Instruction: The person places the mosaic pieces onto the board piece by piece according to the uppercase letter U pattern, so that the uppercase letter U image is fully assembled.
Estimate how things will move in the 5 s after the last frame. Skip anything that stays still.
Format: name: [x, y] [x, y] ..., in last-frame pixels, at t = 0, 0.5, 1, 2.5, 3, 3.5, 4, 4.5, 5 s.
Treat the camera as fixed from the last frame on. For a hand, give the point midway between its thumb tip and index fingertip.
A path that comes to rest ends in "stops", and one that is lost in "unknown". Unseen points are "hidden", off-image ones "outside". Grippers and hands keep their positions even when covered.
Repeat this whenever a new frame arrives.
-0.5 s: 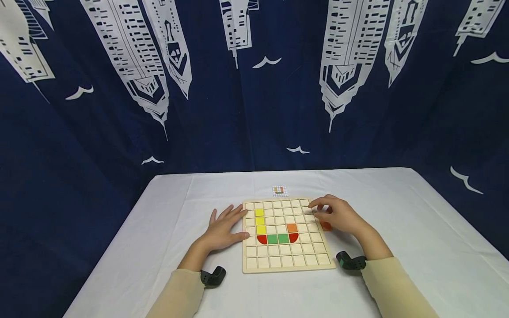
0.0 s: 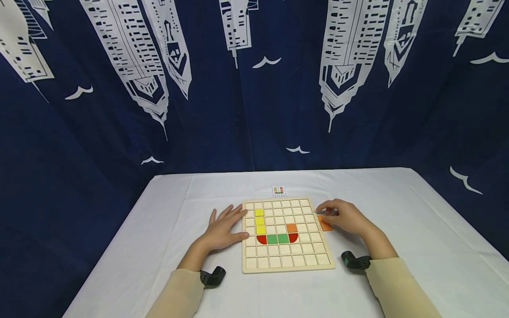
orange square tile: [321, 218] [322, 218] [323, 217] [298, 215] [291, 216] stops
right hand: [325, 215] [326, 219] [327, 218] [303, 216] [295, 217] [295, 219] [295, 220] [301, 217] [312, 214]

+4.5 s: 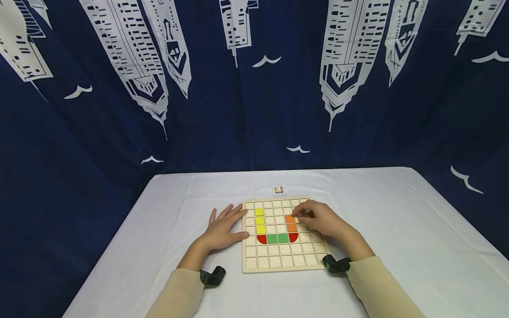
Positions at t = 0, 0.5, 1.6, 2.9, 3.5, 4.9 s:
orange square tile: [326, 227] [326, 227] [326, 226] [323, 221] [313, 209] [288, 210]
right hand: [302, 217] [312, 213] [328, 225] [328, 222] [317, 211] [292, 210]

